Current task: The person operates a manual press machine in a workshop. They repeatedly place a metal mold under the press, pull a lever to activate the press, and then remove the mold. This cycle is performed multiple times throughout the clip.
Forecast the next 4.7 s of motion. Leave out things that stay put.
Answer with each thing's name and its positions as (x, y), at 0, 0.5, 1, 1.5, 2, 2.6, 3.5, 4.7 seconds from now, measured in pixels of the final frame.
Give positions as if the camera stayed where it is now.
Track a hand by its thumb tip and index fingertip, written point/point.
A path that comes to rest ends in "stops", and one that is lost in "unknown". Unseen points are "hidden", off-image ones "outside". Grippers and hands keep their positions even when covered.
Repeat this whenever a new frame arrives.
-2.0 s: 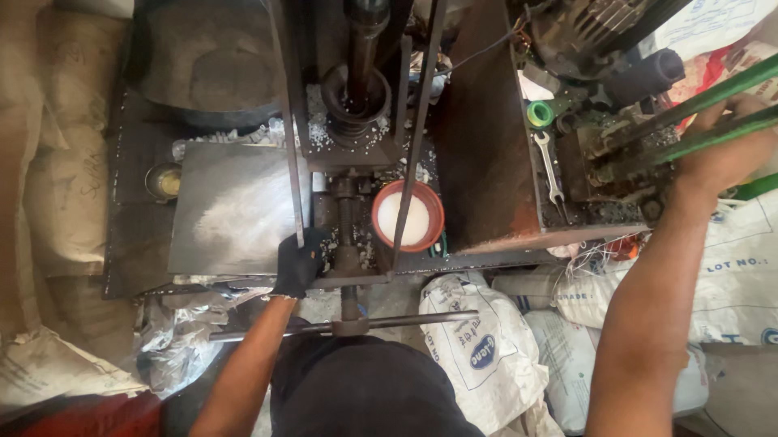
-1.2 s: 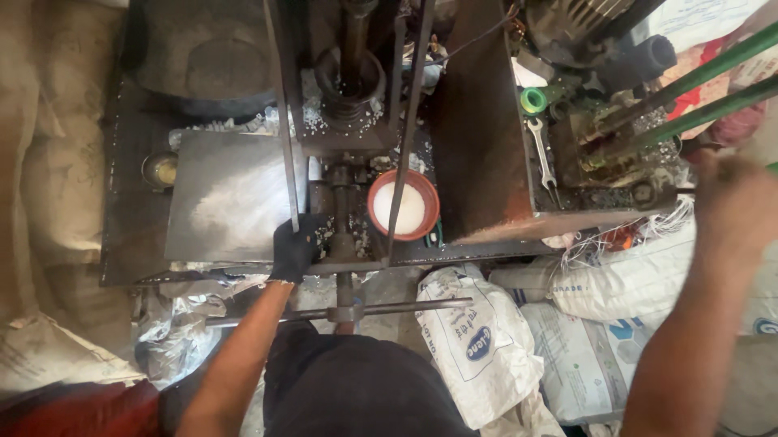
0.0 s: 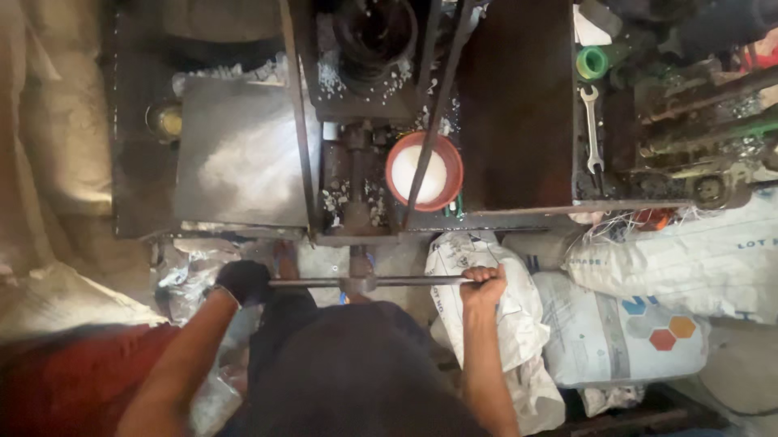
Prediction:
steel T-bar screw handle: (360, 283) (359, 274) (326, 277) (360, 277) stops
metal mold block: (340, 131) hidden hidden hidden hidden (299, 97) (211, 142) hidden
left hand: (270, 289)/(262, 287) (276, 270)/(271, 267) (279, 278)/(283, 274) (243, 188)/(252, 192) (334, 126)/(319, 111) (300, 121)/(287, 91) (180, 208)/(187, 201) (321, 127)/(320, 127)
right hand: (504, 263)/(493, 274) (519, 257)/(503, 273) (245, 300)/(242, 297) (215, 261)/(221, 266) (393, 125)/(387, 127) (384, 131)/(382, 128) (208, 177)/(246, 137) (345, 176)/(351, 170)

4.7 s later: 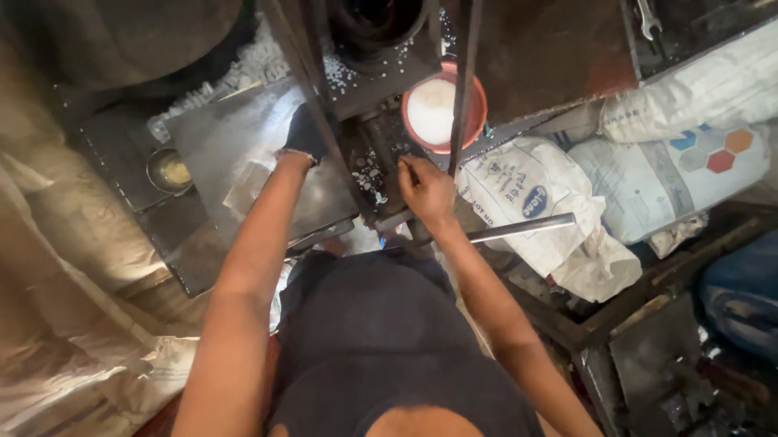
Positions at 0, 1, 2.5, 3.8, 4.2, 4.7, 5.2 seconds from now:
metal mold block: hidden (284, 188) (262, 187) (256, 187) (250, 188) (236, 200) (245, 194)
white molded plastic piece: hidden (281, 176) hidden (304, 177) (281, 120) hidden hidden
left hand: (334, 115)/(331, 114) (251, 172)/(280, 167) (254, 175)/(232, 141) (226, 205)/(220, 190) (273, 219)/(219, 190) (271, 206)/(233, 191) (283, 226)/(277, 224)
right hand: (402, 165)/(404, 157) (406, 161)/(408, 157) (344, 216)/(342, 208) (316, 180)/(314, 183) (293, 132)/(291, 134) (247, 181)/(226, 172) (294, 236)/(289, 224)

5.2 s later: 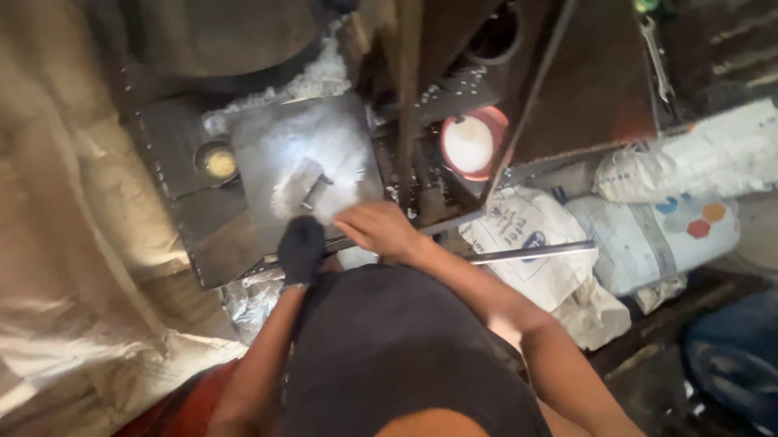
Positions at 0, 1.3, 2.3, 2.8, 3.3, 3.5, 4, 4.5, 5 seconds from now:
steel T-bar screw handle: (459, 261) (459, 261) (459, 261) (459, 261) (459, 261) (459, 261) (445, 267) (444, 265) (455, 259)
metal mold block: (306, 183) (295, 189) (367, 126) (377, 110) (388, 104) (385, 112) hidden hidden hidden
left hand: (319, 225)/(312, 223) (302, 225)/(292, 211) (365, 152)/(351, 117) (372, 135)/(357, 119) (399, 119)/(388, 96) (401, 123)/(386, 104) (317, 202)/(322, 199) (367, 273)/(372, 270) (343, 295)/(337, 294)
right hand: (342, 228)/(341, 216) (329, 209)/(350, 173) (453, 177)/(456, 175) (449, 179)/(453, 179) (447, 177)/(449, 179) (445, 178)/(448, 184) (485, 257)/(490, 247) (515, 249)/(491, 233) (583, 215)/(567, 218)

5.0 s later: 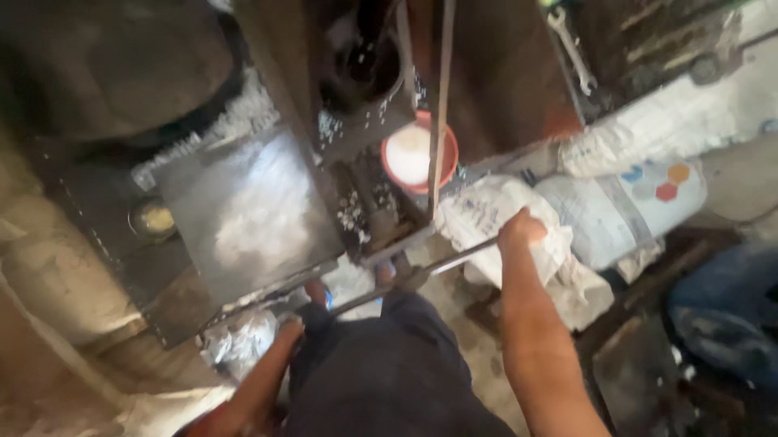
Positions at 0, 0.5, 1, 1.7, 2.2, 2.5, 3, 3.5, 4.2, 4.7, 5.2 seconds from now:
steel T-bar screw handle: (411, 279) (421, 284) (438, 292) stops
long green lever: hidden outside outside outside outside (773, 5) (765, 15) (768, 22) outside stops
black-handled control lever: hidden outside outside hidden hidden hidden hidden hidden (753, 52) outside (769, 85)
left hand: (308, 339)/(304, 338) (336, 298)/(339, 288) (358, 226)/(366, 225) (360, 230)/(367, 228) (366, 228)/(372, 229) (360, 229)/(363, 223) (362, 231)/(366, 227) (364, 235)/(368, 226) (349, 223)/(358, 224) (356, 227)/(363, 221) (362, 229)/(368, 224)
right hand: (530, 207)/(516, 212) (515, 198)/(512, 203) outside outside outside outside outside outside (717, 23)/(736, 31) (771, 59)/(773, 49) (763, 45)/(758, 50)

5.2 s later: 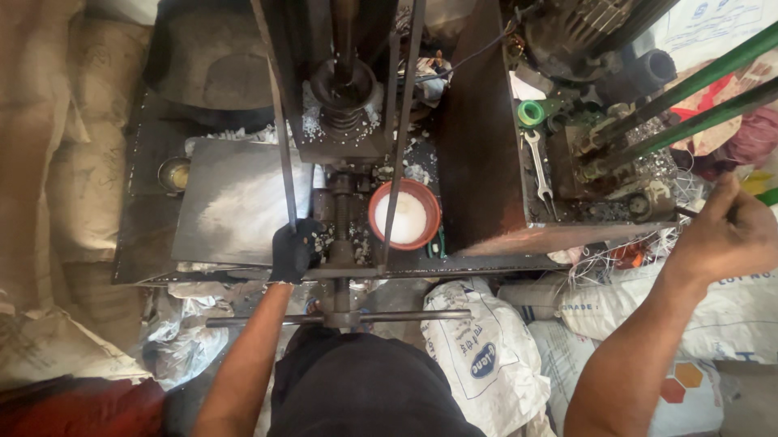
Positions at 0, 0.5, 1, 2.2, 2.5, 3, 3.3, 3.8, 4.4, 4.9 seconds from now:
metal mold block: (328, 177) (328, 177) (328, 177) hidden hidden hidden (309, 148) (224, 179) (226, 186) (233, 190)
metal mold end plate: hidden hidden hidden hidden hidden hidden hidden (230, 187) (235, 210) (261, 182)
left hand: (311, 227)/(319, 227) (271, 301)/(283, 292) (255, 327)/(250, 324) (232, 221)/(241, 221) (260, 219)/(262, 218) (331, 163)/(322, 149) (309, 162)/(294, 136) (216, 198)/(199, 174) (189, 240)/(194, 224) (259, 200)/(265, 179)
right hand: (724, 189)/(722, 196) (517, 271)/(506, 280) (485, 288)/(475, 300) (213, 298)/(228, 302) (284, 219)/(279, 231) (377, 163)/(367, 164) (361, 169)/(355, 173) (235, 222)/(237, 212) (216, 225)/(255, 188) (283, 208)/(286, 202)

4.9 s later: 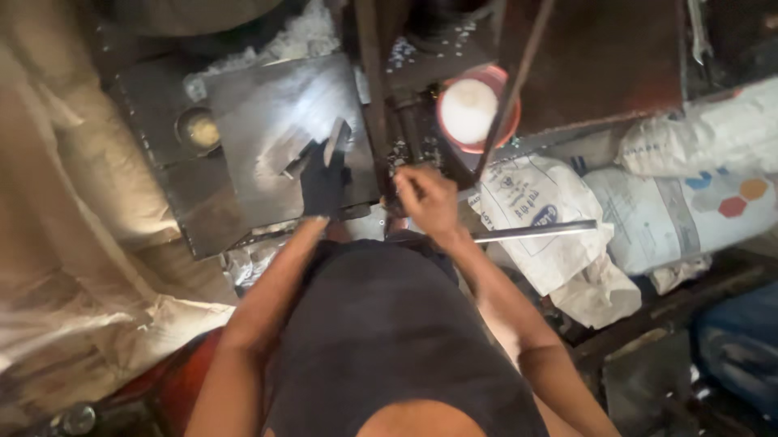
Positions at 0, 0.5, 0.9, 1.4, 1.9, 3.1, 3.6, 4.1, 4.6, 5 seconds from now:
metal mold block: (304, 158) (299, 155) (295, 152) (317, 169) (337, 158) (297, 143) (302, 155) (302, 151) (288, 154) (280, 158)
white molded plastic piece: hidden hidden hidden hidden hidden hidden (315, 157) (321, 167) (303, 106) hidden
left hand: (342, 164)/(337, 136) (369, 95)/(371, 96) (310, 180)/(287, 121) (302, 146)/(315, 140) (349, 184)/(335, 121) (299, 159)/(281, 109) (279, 131)/(284, 124) (283, 131)/(284, 123) (255, 162)/(247, 145) (300, 174)/(270, 154)
right hand: (399, 180)/(399, 171) (438, 159)/(441, 153) (436, 154)/(439, 149) (436, 156)/(439, 152) (436, 158)/(439, 154) (383, 185)/(382, 175) (314, 160)/(313, 163) (329, 177)/(329, 178) (314, 127)/(311, 131) (296, 146)/(268, 131)

